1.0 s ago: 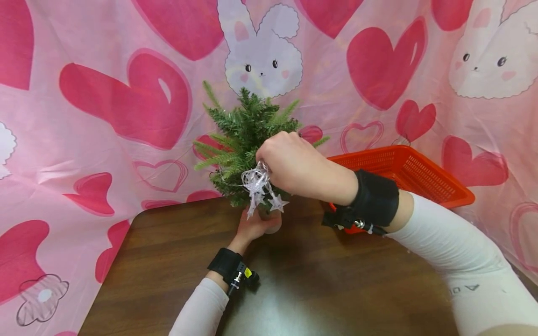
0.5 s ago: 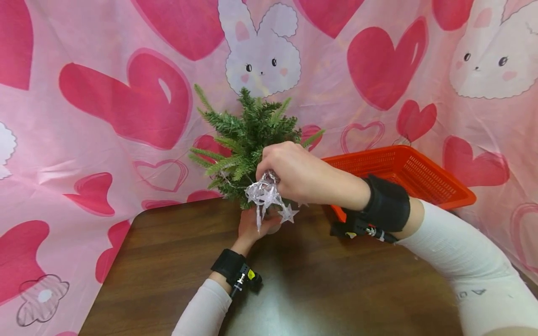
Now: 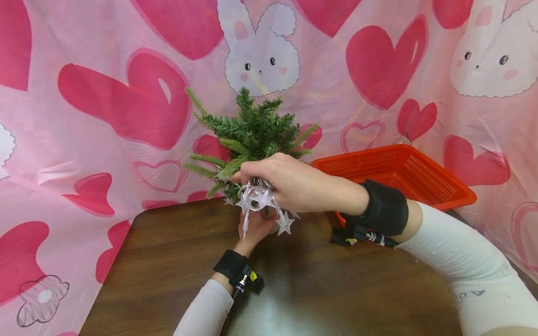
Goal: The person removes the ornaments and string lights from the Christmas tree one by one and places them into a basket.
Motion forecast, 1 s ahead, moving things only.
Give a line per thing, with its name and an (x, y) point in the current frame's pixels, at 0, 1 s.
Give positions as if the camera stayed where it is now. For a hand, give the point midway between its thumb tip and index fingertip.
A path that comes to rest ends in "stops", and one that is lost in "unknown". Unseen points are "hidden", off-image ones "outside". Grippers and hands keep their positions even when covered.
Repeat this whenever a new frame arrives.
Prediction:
right hand: (247, 192) (252, 181)

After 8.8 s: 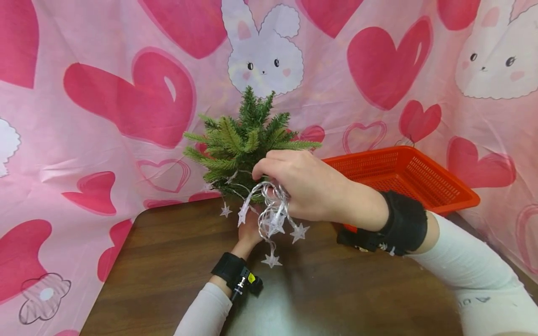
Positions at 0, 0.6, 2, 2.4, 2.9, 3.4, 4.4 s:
star-shaped string lights: (271, 211) (269, 203) (270, 209) (268, 204) (265, 209) (260, 210) (258, 209)
left hand: (264, 216) (272, 213) (275, 216) (275, 216) (274, 217) (274, 215) (266, 223)
right hand: (265, 187) (287, 182) (261, 193) (271, 184) (264, 193) (262, 188) (271, 191)

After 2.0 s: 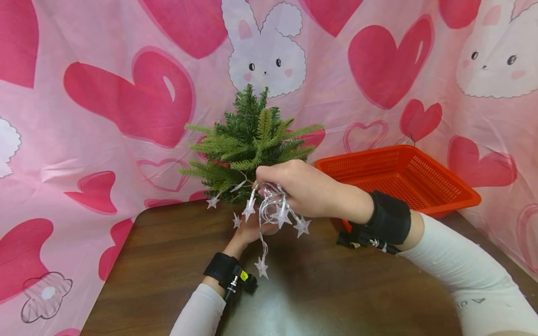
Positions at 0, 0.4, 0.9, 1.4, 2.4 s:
star-shaped string lights: (272, 208) (270, 204) (267, 209) (261, 209) (259, 208)
left hand: (275, 216) (275, 216) (275, 216) (275, 214) (267, 222)
right hand: (263, 192) (272, 183) (265, 192) (263, 187) (273, 190)

